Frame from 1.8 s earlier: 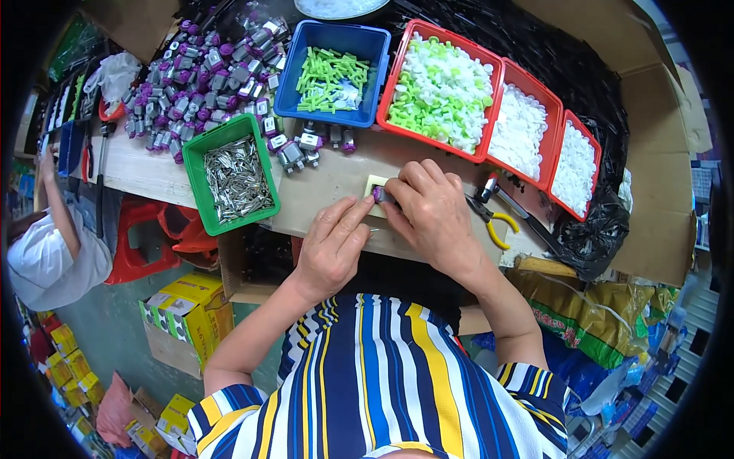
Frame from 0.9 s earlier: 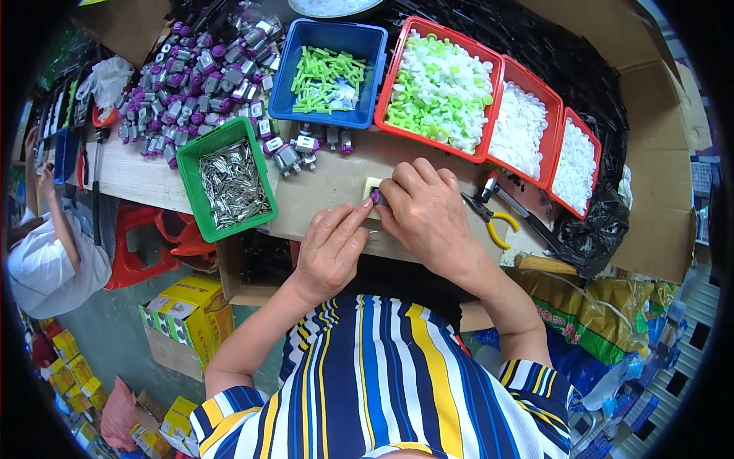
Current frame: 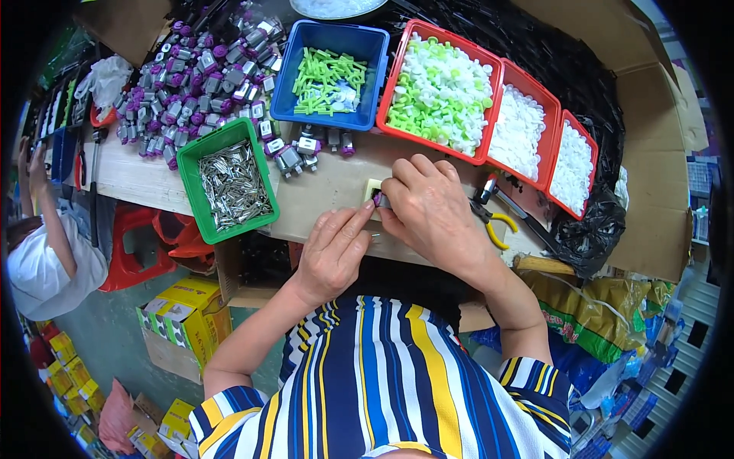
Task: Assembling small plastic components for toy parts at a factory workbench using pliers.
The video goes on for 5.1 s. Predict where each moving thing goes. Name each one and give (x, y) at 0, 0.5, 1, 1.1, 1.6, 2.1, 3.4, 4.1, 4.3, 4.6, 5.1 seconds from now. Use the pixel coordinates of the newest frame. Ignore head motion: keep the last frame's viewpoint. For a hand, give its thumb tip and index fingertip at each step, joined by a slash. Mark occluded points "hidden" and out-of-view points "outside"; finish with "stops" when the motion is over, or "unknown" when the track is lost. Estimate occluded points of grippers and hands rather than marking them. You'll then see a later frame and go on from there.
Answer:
small motor with purple cap: (381, 199) (385, 198) (385, 199) (384, 198) (383, 197) (380, 197) (379, 200) (382, 200) (388, 200) (418, 180) (390, 203)
thin metal axle pin: (376, 234) hidden hidden hidden hidden (377, 239) hidden hidden hidden (345, 205) (347, 203)
left hand: (363, 240)/(361, 232) (362, 241)/(362, 234) (364, 239)/(363, 234) (365, 239)/(365, 234) (363, 239)/(365, 234) (365, 247)/(363, 238) (369, 243)/(369, 236) (370, 242)/(370, 235) (354, 233)/(352, 229) (337, 216)/(336, 205) (339, 214)/(340, 202)
right hand: (392, 209)/(393, 191) (389, 209)/(391, 188) (387, 212)/(392, 192) (385, 211)/(391, 189) (387, 211)/(391, 195) (390, 212)/(392, 196) (401, 217)/(388, 194) (398, 213)/(387, 192) (398, 212)/(392, 187) (426, 193)/(426, 173) (398, 213)/(395, 191)

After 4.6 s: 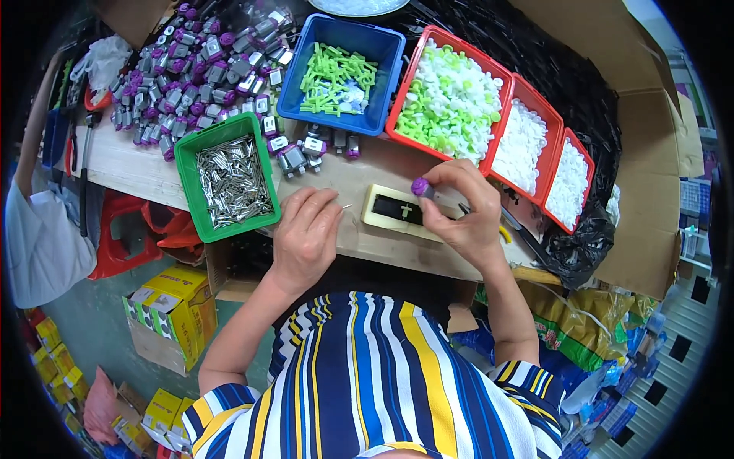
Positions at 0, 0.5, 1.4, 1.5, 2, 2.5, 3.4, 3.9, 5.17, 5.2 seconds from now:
small motor with purple cap: (422, 188) (392, 209) stops
thin metal axle pin: (345, 207) (347, 206) hidden hidden hidden hidden (350, 201) (433, 231) (424, 227) (424, 227)
small white plastic gear: hidden hidden hidden hidden hidden hidden (498, 144) (448, 215) (430, 225) (430, 225)
left hand: (335, 217)/(336, 207) (338, 215)/(341, 204) (375, 224)/(385, 207) (373, 224)/(384, 206) (366, 217)/(383, 202) (335, 194)/(332, 191) (343, 207)/(336, 190) (425, 237)/(419, 220) (420, 234)/(409, 221) (420, 234)/(408, 220)
right hand: (427, 201)/(430, 182) (398, 219)/(397, 197) (390, 218)/(390, 196) (395, 222)/(396, 198) (435, 222)/(440, 209) (464, 259)/(468, 253) (503, 145)/(504, 141) (456, 221)/(457, 215) (438, 236)/(447, 230) (439, 237)/(446, 230)

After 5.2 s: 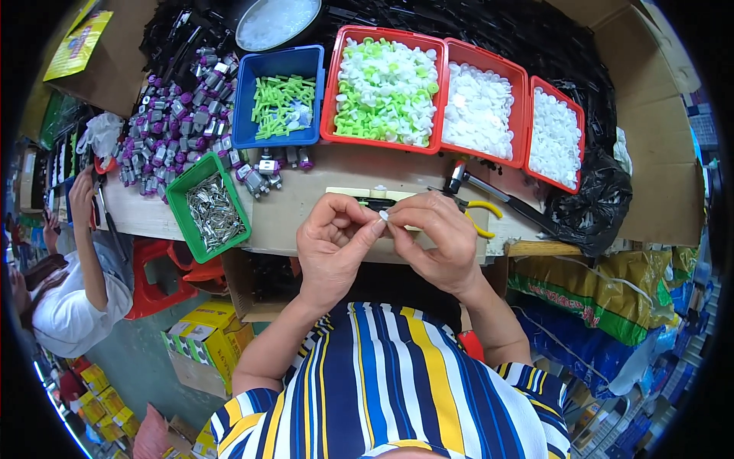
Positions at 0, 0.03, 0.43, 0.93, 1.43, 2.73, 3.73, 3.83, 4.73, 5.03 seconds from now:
thin metal axle pin: (381, 218) (381, 218) (390, 237) (387, 219) (378, 217) hidden hidden hidden hidden hidden
small white plastic gear: (384, 215) (384, 215) (395, 237) (387, 220) (378, 217) hidden hidden hidden hidden hidden
thin metal axle pin: hidden hidden hidden hidden hidden hidden hidden hidden (285, 211) (390, 233)
small white plastic gear: hidden hidden hidden hidden hidden hidden hidden hidden (447, 190) (394, 208)
left hand: (379, 226)/(363, 215) (379, 226)/(362, 215) (380, 237)/(370, 233) (357, 225)/(361, 195) (372, 228)/(377, 201) (364, 238)/(370, 218) (223, 208)/(219, 198) (218, 206)/(214, 197) (278, 218)/(280, 209) (379, 238)/(382, 227)
right hand: (399, 224)/(400, 216) (399, 226)/(400, 216) (401, 232)/(397, 226) (396, 229)/(398, 219) (390, 224)/(389, 217) (386, 220)/(381, 203) (546, 155)/(550, 144) (547, 152)/(549, 143) (453, 189)/(450, 174) (401, 211)/(405, 195)

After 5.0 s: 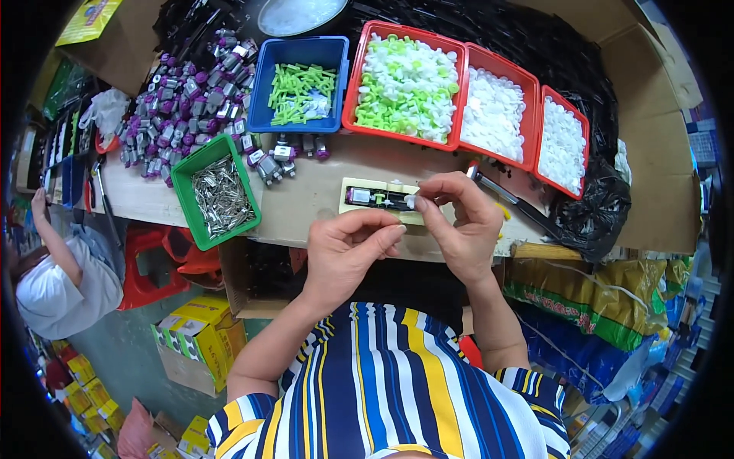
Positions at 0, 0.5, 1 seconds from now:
small white plastic gear: (411, 201) (408, 210) (396, 222)
left hand: (394, 230)/(397, 220) (399, 224)/(404, 214) (391, 234)/(379, 213)
right hand: (417, 204)/(422, 189) (417, 213)/(422, 203) (410, 230)/(405, 227)

